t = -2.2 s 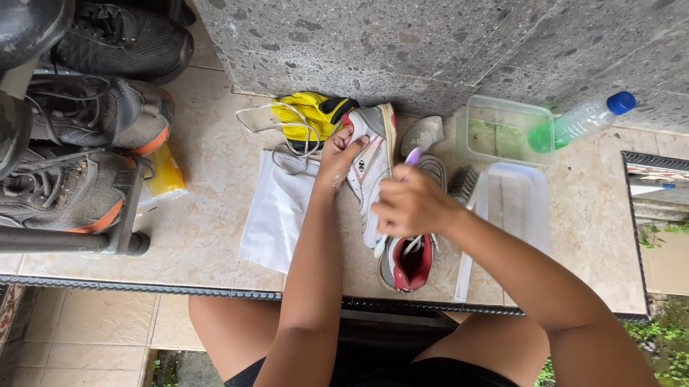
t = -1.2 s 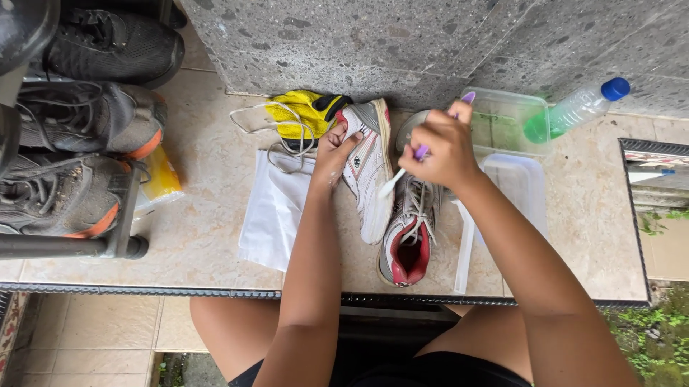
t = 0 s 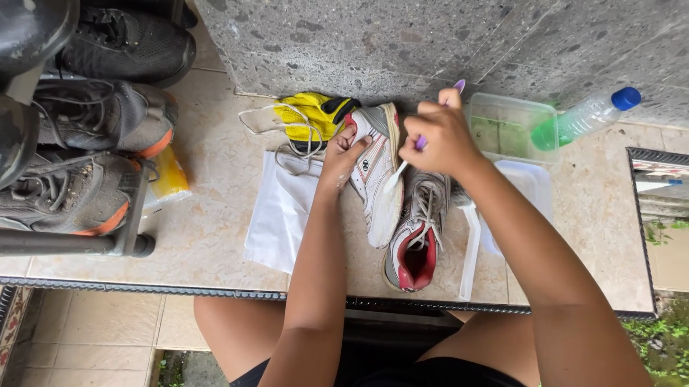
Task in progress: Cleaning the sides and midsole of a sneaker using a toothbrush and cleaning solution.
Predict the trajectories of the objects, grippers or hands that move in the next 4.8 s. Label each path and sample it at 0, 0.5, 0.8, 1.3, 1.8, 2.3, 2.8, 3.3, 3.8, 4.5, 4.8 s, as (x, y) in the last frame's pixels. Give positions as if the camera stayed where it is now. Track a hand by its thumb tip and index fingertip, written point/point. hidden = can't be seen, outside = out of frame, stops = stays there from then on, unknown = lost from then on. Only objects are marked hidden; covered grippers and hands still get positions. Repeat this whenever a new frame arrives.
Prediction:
purple and white toothbrush: (424, 138) (408, 155) (410, 146) (407, 153) (421, 131) (459, 128) (537, 218) (484, 173) (459, 155) (460, 151) (453, 158)
left hand: (374, 135)/(367, 135) (377, 137)/(368, 139) (374, 136)/(369, 132) (360, 138)/(361, 127) (358, 139)/(358, 127) (353, 138)/(357, 123) (338, 139)/(349, 119) stops
right hand: (409, 143)/(419, 142) (395, 161)/(405, 159) (395, 150)/(404, 149) (392, 154)/(402, 157) (406, 131)/(417, 132) (463, 108)/(464, 117) (535, 222)/(530, 213) (484, 183)/(477, 170) (461, 159)/(451, 151) (457, 157)/(445, 149) (451, 163)/(443, 155)

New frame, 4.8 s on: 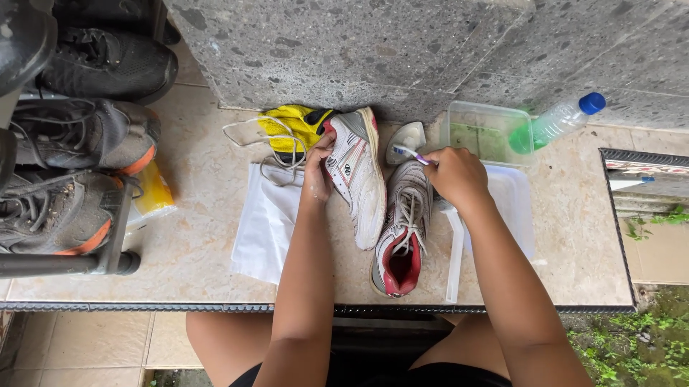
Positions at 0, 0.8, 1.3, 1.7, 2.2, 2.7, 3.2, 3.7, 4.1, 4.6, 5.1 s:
purple and white toothbrush: (434, 164) (436, 165) (413, 189) (417, 153) (402, 155) (406, 168) (404, 160) (414, 142) (408, 156) (396, 153) (397, 143)
left hand: (328, 148)/(336, 127) (330, 148)/(338, 128) (341, 149)/(339, 133) (334, 150)/(341, 132) (336, 151)/(333, 133) (329, 153)/(339, 133) (333, 157)/(338, 134) (337, 158)/(342, 135) (334, 154)/(342, 134) (323, 137)/(347, 134) (319, 135)/(349, 135)
right hand: (432, 169)/(424, 162) (440, 169)/(433, 162) (417, 193)/(408, 186) (417, 153)/(414, 153) (384, 160)/(396, 158) (385, 177)/(400, 172) (386, 175)/(399, 165) (401, 152)/(412, 147) (387, 163)/(393, 162) (377, 163)/(390, 158) (377, 152)/(390, 146)

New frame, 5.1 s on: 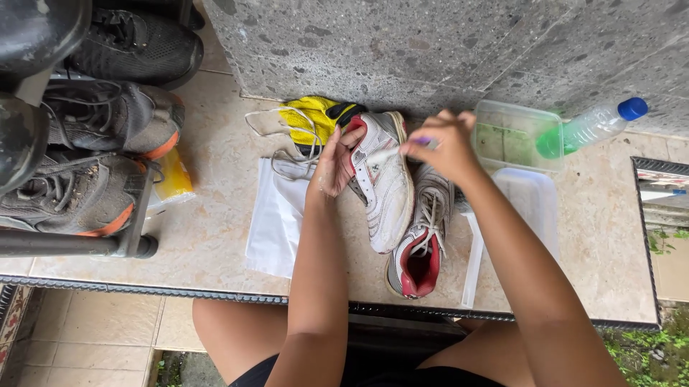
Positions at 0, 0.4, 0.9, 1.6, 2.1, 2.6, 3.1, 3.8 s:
purple and white toothbrush: (420, 141) (429, 121) (420, 134) (419, 137) (423, 138) (419, 139) (420, 144) (421, 153)
left hand: (339, 128)/(369, 129) (337, 126)/(369, 127) (326, 124)/(369, 126) (321, 128)/(370, 123) (301, 133)/(372, 126) (340, 123)/(369, 126) (376, 136)/(375, 143) (389, 133)/(386, 142)
right hand: (399, 149)/(412, 144) (407, 124)/(425, 122) (391, 140)/(409, 138) (389, 145)/(406, 142) (401, 143)/(414, 140) (399, 146)/(412, 144) (410, 138)/(416, 149) (409, 158)/(415, 163)

